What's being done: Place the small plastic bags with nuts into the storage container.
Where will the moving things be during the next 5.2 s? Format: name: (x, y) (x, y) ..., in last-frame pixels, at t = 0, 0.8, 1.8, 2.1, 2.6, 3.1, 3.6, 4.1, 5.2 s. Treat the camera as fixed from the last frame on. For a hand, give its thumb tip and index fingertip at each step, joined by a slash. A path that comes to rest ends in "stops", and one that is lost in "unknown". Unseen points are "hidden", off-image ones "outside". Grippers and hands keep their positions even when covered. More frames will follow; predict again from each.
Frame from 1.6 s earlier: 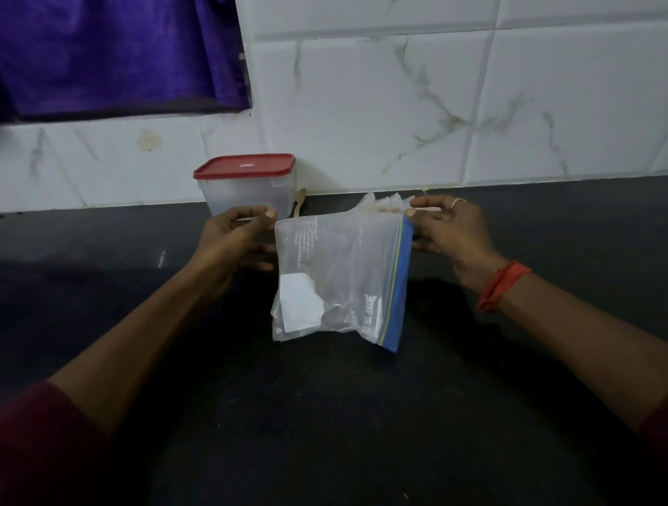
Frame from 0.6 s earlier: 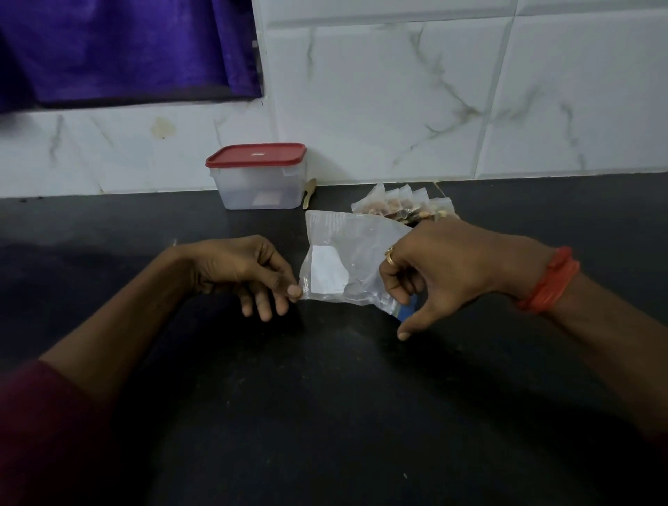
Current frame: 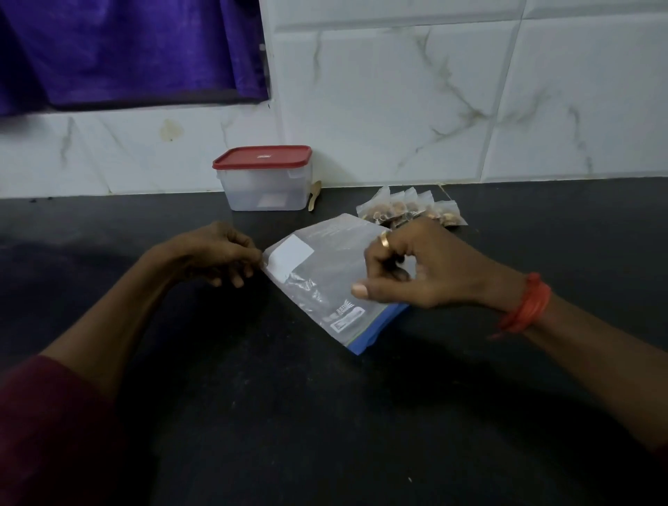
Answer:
large zip bag with blue seal: (336, 280) (352, 293) (354, 264) (344, 261) (338, 270) (324, 275) (334, 279) (332, 285) (340, 300)
left hand: (263, 262)/(257, 271) (352, 253)/(330, 231) (339, 312)/(352, 287) (332, 310)/(337, 296) (307, 320)/(319, 286) (281, 321)/(290, 304) (273, 311)/(273, 298) (263, 303)/(267, 294) (273, 314)/(270, 302)
right hand: (349, 286)/(377, 295) (351, 277)/(343, 237) (364, 313)/(357, 291) (348, 302)/(334, 282) (376, 311)/(382, 296) (382, 323)/(388, 283) (386, 301)/(383, 293) (403, 294)/(400, 287) (400, 305)/(401, 296)

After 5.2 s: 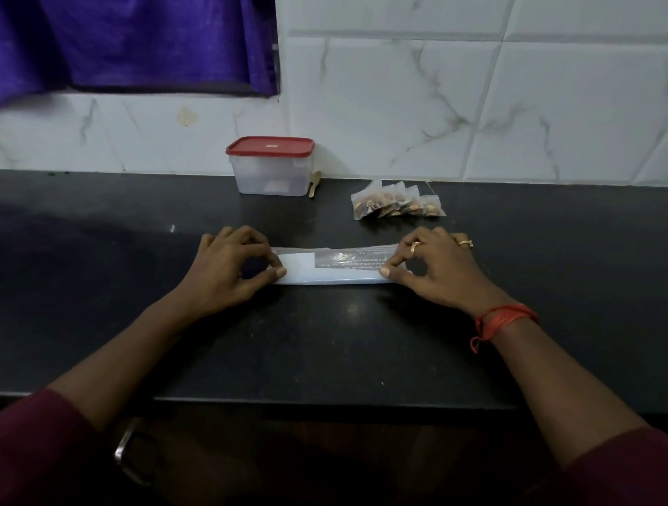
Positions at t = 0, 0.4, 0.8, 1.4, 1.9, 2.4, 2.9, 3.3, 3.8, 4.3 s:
large zip bag with blue seal: (336, 266) (338, 263) (332, 262) (331, 268) (343, 271) (350, 219) (380, 146) (380, 147) (376, 140) (346, 87)
left hand: (282, 274)/(279, 266) (284, 268)/(280, 266) (282, 258)/(279, 240) (270, 267)/(275, 263) (295, 265)/(277, 262) (294, 232)/(293, 225) (331, 155)/(334, 160) (334, 164)/(340, 169) (331, 170)/(337, 169) (310, 125)/(310, 114)
right hand: (383, 272)/(385, 267) (386, 259)/(387, 261) (383, 259)/(385, 243) (396, 273)/(400, 269) (387, 263)/(400, 247) (402, 236)/(409, 230) (417, 170)/(420, 166) (409, 179)/(406, 176) (413, 176)/(402, 173) (356, 144)/(352, 142)

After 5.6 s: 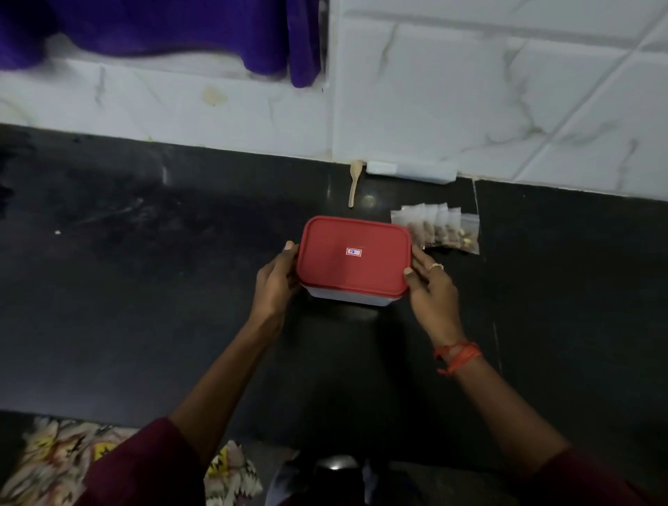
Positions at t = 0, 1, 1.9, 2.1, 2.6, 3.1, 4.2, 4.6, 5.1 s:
clear plastic storage container: (353, 284) (362, 293) (362, 293) (363, 294) (359, 297) (360, 295) (356, 277) (362, 274) (357, 288)
red container lid: (354, 255) (364, 270) (363, 269) (363, 272) (362, 272) (363, 271) (404, 274) (466, 307) (448, 306)
left hand: (293, 245)/(313, 253) (333, 311)/(317, 243) (331, 311)/(315, 249) (331, 311)/(317, 249) (334, 315)/(322, 251) (338, 311)/(311, 239) (340, 313)/(324, 248) (340, 314)/(328, 251) (335, 328)/(328, 261)
right hand: (406, 271)/(413, 243) (305, 296)/(321, 252) (313, 294)/(325, 264) (297, 287)/(318, 269) (301, 249)/(314, 244) (307, 241)/(321, 243) (343, 260)/(377, 241) (454, 317)/(458, 281) (442, 326)/(473, 315)

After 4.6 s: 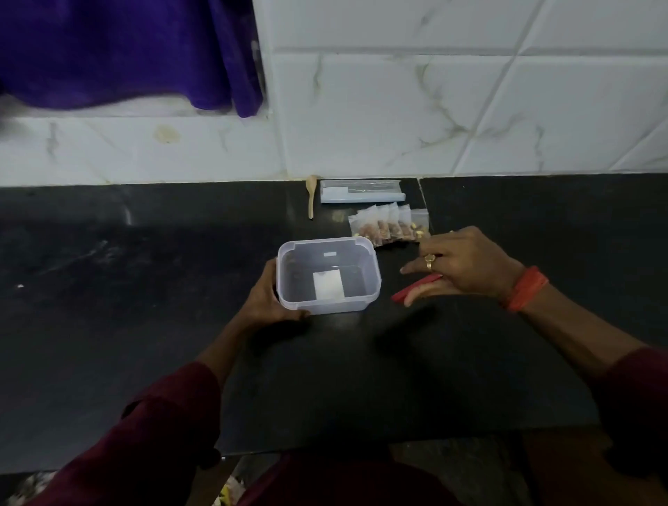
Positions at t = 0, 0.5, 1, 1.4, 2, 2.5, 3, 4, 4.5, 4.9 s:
clear plastic storage container: (328, 275) (325, 289) (321, 288) (329, 291) (336, 293) stops
red container lid: (420, 287) (406, 290) (419, 308) stops
small bag of nuts: (364, 225) (364, 225) (364, 225) (364, 225) (364, 225) (364, 225) (367, 235) (320, 261) (316, 280) (315, 273)
small bag of nuts: (381, 223) (381, 223) (381, 223) (381, 223) (381, 223) hidden hidden (367, 227) (356, 255) (342, 286)
left hand: (312, 314)/(293, 259) (308, 328)/(295, 269) (308, 329)/(290, 271) (317, 333)/(298, 274) (300, 338)/(298, 268) (343, 227)/(348, 209) (361, 226)/(361, 219) (319, 249)/(314, 249) (307, 276)/(309, 269) (309, 264)/(307, 257)
right hand: (407, 295)/(406, 264) (401, 306)/(425, 292) (405, 348)/(405, 331) (411, 350)/(404, 340) (423, 295)/(416, 290) (388, 219)/(382, 201) (381, 219)/(379, 205) (375, 206)/(375, 207) (370, 237)/(364, 231) (353, 270)/(347, 269)

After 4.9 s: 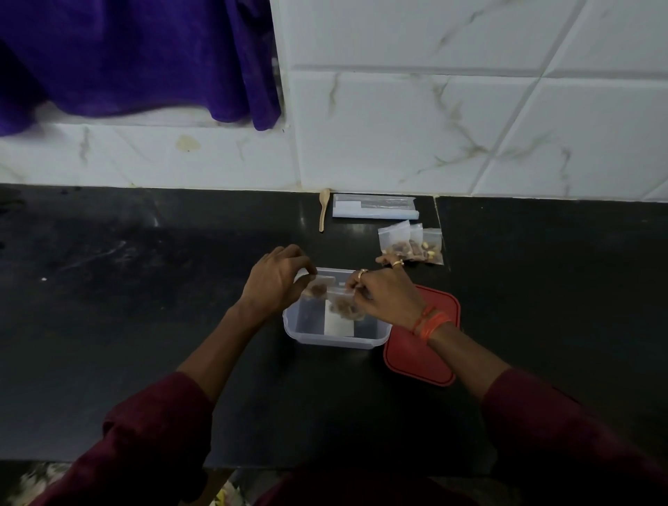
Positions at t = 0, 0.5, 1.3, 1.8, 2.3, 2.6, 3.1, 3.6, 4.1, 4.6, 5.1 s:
small bag of nuts: (395, 240) (395, 240) (394, 251) (375, 229) (315, 281) (317, 306) (316, 307) (316, 307) (316, 307) (316, 307) hidden
small bag of nuts: (415, 241) (415, 241) (415, 241) (405, 245) (369, 223) (351, 298) (354, 309) stops
small bag of nuts: (431, 246) (431, 246) (431, 246) (431, 246) (431, 246) (431, 246) (431, 246) (424, 244) (415, 243) (345, 262) (321, 313)
left hand: (312, 279)/(311, 272) (327, 267)/(319, 260) (387, 234)/(392, 215) (374, 218)/(375, 216) (312, 259)/(315, 256) (308, 289)/(313, 284) (313, 285)/(312, 267) (291, 280)/(302, 271) (294, 281)/(303, 271) (292, 284)/(300, 275) (291, 288)/(300, 279)
right hand: (355, 289)/(350, 287) (367, 265)/(367, 268) (415, 234)/(414, 224) (410, 227)/(407, 228) (385, 210)/(381, 209) (360, 285)/(354, 281) (359, 278)/(356, 269) (429, 236)/(438, 228) (422, 232)/(418, 232) (355, 251)/(351, 245) (334, 286)/(332, 280)

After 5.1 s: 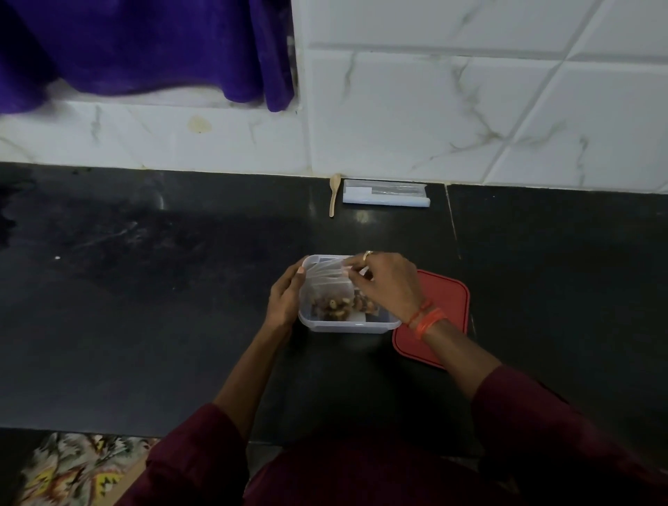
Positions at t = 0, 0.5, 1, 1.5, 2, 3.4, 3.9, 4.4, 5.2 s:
red container lid: (432, 318) (432, 318) (429, 318) (390, 267) (349, 290) stops
left hand: (304, 270)/(312, 261) (304, 270)/(312, 262) (305, 270)/(315, 263) (306, 270)/(311, 259) (311, 264)/(310, 250) (311, 280)/(306, 287) (310, 312)/(308, 313) (344, 276)/(340, 248) (306, 303)/(302, 286)
right hand: (347, 269)/(344, 263) (450, 316)/(470, 304) (451, 310)/(460, 302) (391, 289)/(392, 269) (361, 295)/(359, 290) (396, 268)/(400, 275) (395, 309)/(399, 312) (349, 277)/(358, 249) (397, 294)/(410, 275)

